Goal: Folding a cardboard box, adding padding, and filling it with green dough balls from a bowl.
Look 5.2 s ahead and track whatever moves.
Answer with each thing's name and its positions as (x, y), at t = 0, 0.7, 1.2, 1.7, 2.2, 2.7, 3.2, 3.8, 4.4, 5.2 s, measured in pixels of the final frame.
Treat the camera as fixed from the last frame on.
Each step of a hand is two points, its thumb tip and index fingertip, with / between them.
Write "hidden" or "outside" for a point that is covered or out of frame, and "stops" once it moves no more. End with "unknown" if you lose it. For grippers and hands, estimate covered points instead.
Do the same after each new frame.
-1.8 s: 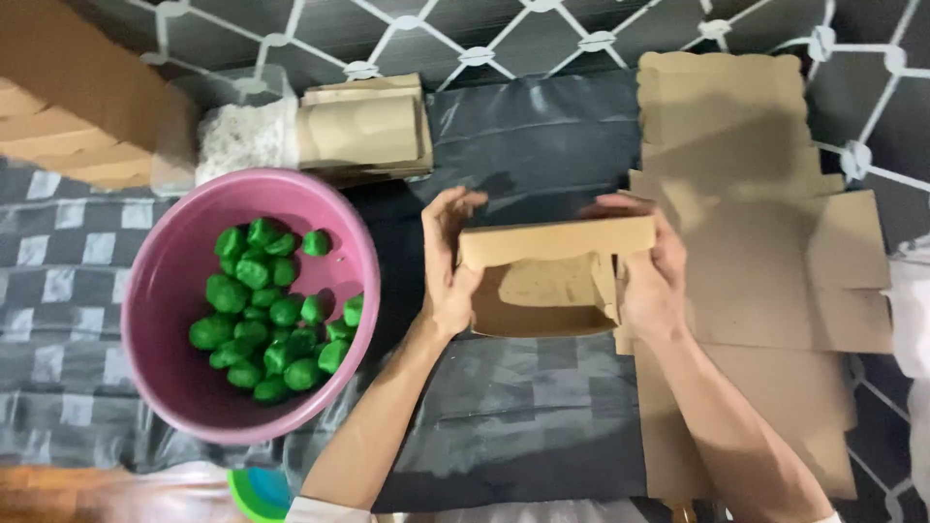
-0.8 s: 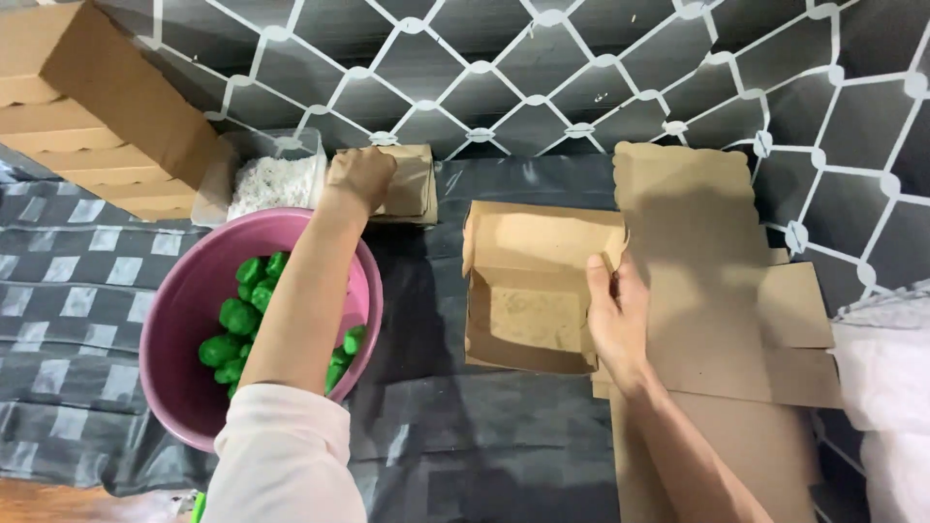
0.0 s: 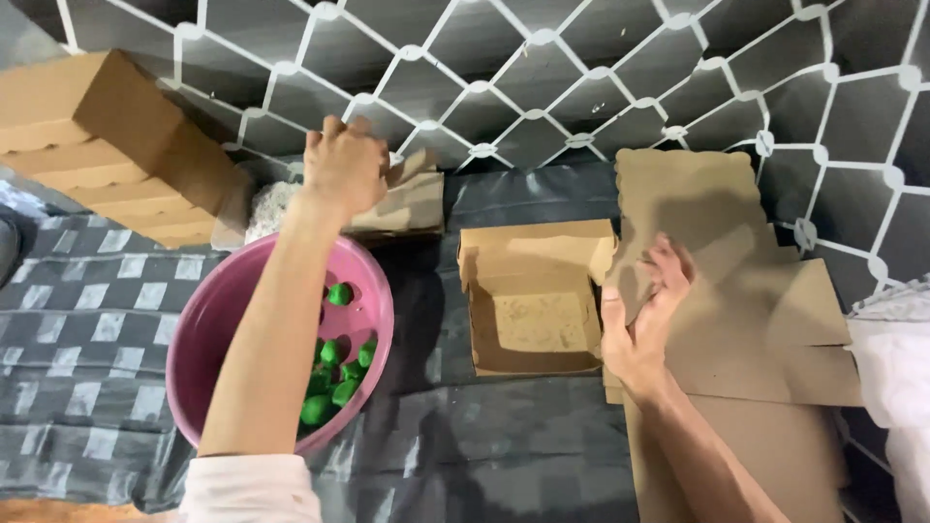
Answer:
open brown cardboard box: (536, 299) (536, 299) (536, 299) (536, 299) (536, 299) (536, 299) (527, 288) (529, 293) (526, 286) (521, 281)
brown paper liner sheet: (403, 173) (566, 302) (536, 304) (533, 298) (528, 305) (528, 310) (524, 313) (508, 322) (518, 317) (522, 301)
left hand: (379, 178)/(376, 162) (562, 304)/(559, 282) (503, 304)/(479, 281) (467, 307)/(476, 301) (501, 342)/(496, 340) (510, 362)/(491, 344) (504, 376)/(487, 342) (497, 397)/(475, 356) (537, 402)/(520, 360) (606, 399)/(565, 334)
right hand: (610, 285)/(656, 248) (609, 308)/(647, 265) (587, 295)/(590, 276) (587, 294)/(591, 279) (602, 321)/(584, 324) (591, 335)/(585, 344) (575, 331)/(566, 332) (517, 335)/(527, 335) (576, 318)/(609, 330) (586, 318)/(590, 313)

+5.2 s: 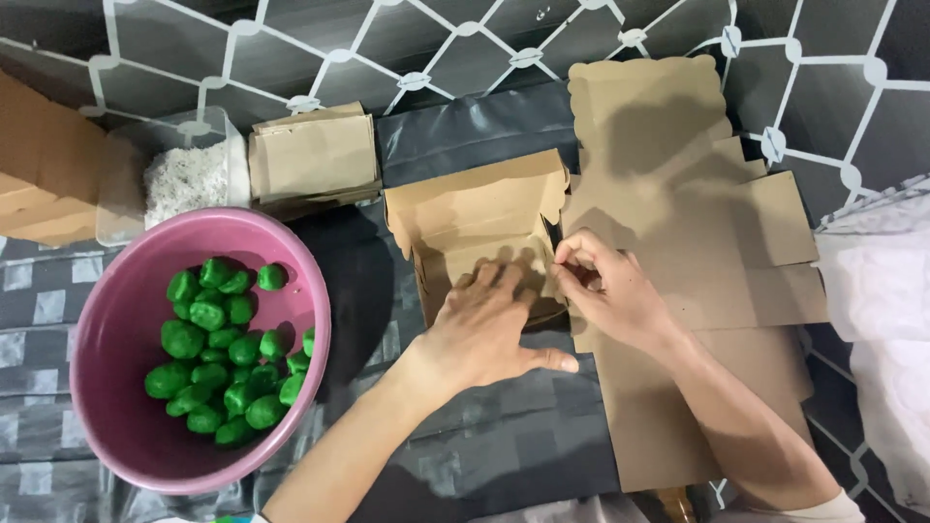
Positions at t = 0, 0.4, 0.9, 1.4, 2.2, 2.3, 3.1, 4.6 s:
brown paper liner sheet: (482, 266) (487, 263) (500, 258) (496, 262) (489, 278) (489, 278) (489, 269) (496, 273)
left hand: (584, 367)/(534, 294) (587, 364)/(544, 284) (577, 312)/(524, 290) (515, 316)/(516, 286) (449, 311)/(458, 302) (406, 316)/(402, 304) (431, 315)/(416, 270) (273, 360)/(281, 338)
right hand: (556, 272)/(559, 266) (559, 269)/(564, 269) (555, 269)/(563, 269) (554, 269)/(562, 274) (568, 270)/(577, 273) (556, 283)/(552, 276) (422, 332)/(451, 310) (468, 310)/(458, 312)

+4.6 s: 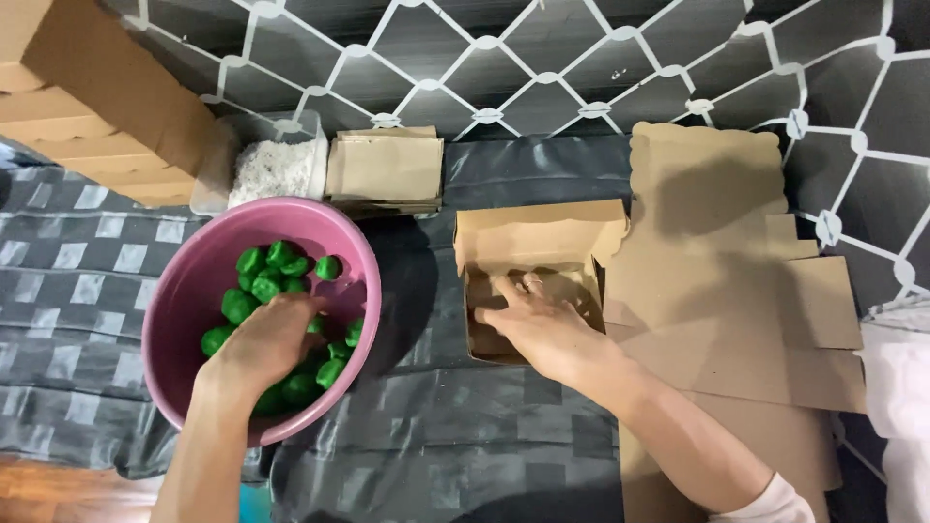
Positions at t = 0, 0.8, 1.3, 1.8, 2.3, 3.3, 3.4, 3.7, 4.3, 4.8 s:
brown paper liner sheet: (535, 298) (517, 307) stops
green dough ball: (315, 324) (478, 291) (535, 238) (528, 248) (491, 296) (481, 284) (480, 282) (479, 281) stops
left hand: (314, 340)/(324, 322) (487, 320)/(477, 260) (484, 238)/(494, 230) (477, 232)/(502, 219) (470, 240)/(479, 188) (470, 248)/(478, 215) (469, 247)/(475, 216) (510, 268)/(451, 147) (294, 297)/(298, 315) (292, 332)/(293, 320)
right hand: (502, 327)/(492, 328) (516, 306)/(501, 246) (539, 257)/(533, 201) (527, 282)/(520, 229) (524, 298)/(487, 291) (508, 294)/(498, 281) (514, 292)/(508, 284) (512, 289)/(516, 292) (596, 361)/(563, 270) (620, 368)/(587, 275)

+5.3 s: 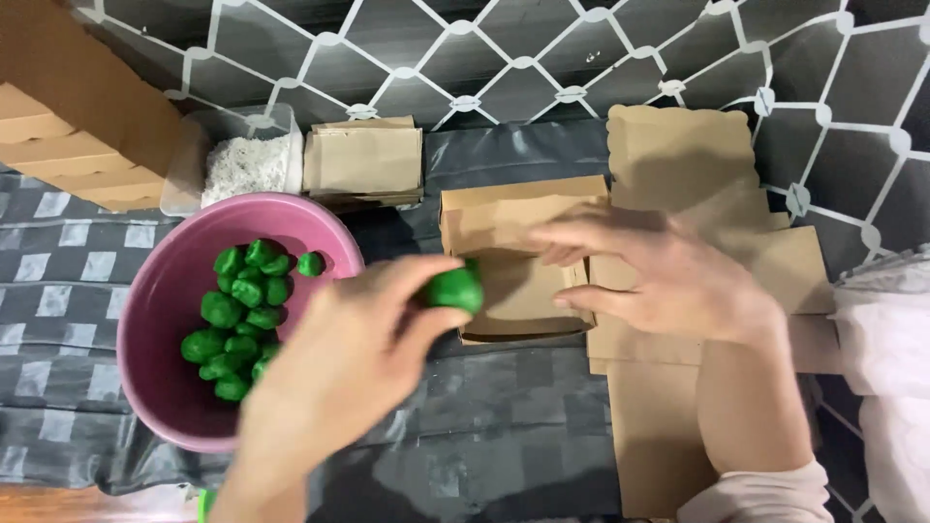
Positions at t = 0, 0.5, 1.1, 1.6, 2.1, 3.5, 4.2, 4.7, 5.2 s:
open brown cardboard box: (523, 261) (523, 261) (527, 240) (524, 241) (525, 237) (527, 247) stops
green dough ball: (455, 289) (554, 235) (502, 269) (494, 264) stops
left hand: (457, 310)/(461, 269) (475, 236)/(478, 140) (476, 181)/(477, 167) (474, 186)/(491, 171) (463, 187)/(493, 177) (441, 234)/(530, 147) (309, 275)/(293, 240) (305, 307)/(291, 271) (235, 280)/(274, 249)
right hand: (565, 307)/(522, 234) (544, 255)/(527, 232) (510, 284)/(495, 268) (501, 265)/(507, 265) (506, 266)/(523, 262) (569, 269)/(544, 231) (597, 290)/(548, 245) (585, 306)/(550, 245) (585, 306)/(551, 239)

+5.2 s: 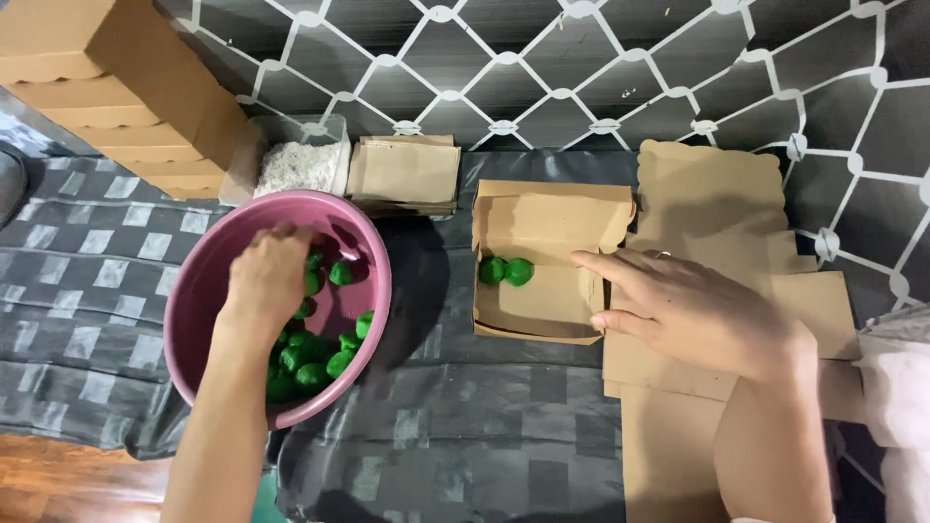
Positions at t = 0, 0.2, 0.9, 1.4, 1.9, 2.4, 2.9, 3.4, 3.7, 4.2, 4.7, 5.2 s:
green dough ball: hidden hidden hidden (508, 260) (549, 277) stops
left hand: (275, 265)/(313, 241) (270, 262)/(276, 222) (258, 249)/(239, 179) (518, 293)/(527, 236) (521, 239)/(555, 156) (489, 213)/(507, 189) (477, 210)/(501, 186) (473, 210)/(502, 186) (503, 204)/(519, 147) (425, 209)/(419, 178) (322, 291)/(346, 262) (295, 280)/(270, 269)
right hand: (600, 317)/(573, 252) (597, 320)/(571, 257) (603, 316)/(574, 252) (560, 297)/(531, 245) (555, 280)/(530, 265) (562, 281)/(550, 285) (552, 283)/(551, 268) (565, 285)/(547, 263) (589, 280)/(577, 249) (605, 313)/(589, 254) (598, 334)/(572, 264) (594, 328)/(567, 262)

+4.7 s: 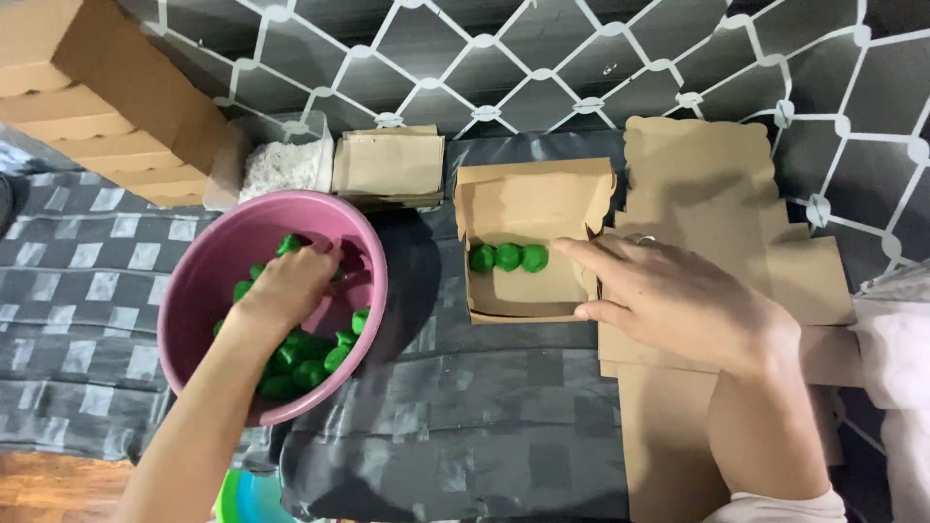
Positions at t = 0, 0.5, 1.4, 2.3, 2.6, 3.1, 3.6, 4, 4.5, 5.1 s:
left hand: (312, 290)/(334, 259) (286, 281)/(260, 272) (501, 249)/(556, 251) (496, 194)/(526, 160) (482, 196)/(512, 178) (479, 195)/(514, 175) (486, 197)/(517, 172) (491, 195)/(516, 171) (538, 206)/(542, 134) (303, 318)/(274, 291)
right hand: (585, 312)/(555, 244) (580, 306)/(550, 243) (528, 291)/(540, 201) (569, 262)/(547, 265) (568, 263)/(566, 277) (572, 264)/(553, 252) (609, 263)/(605, 278) (578, 274)/(574, 275) (611, 269)/(569, 246) (611, 313)/(576, 244)

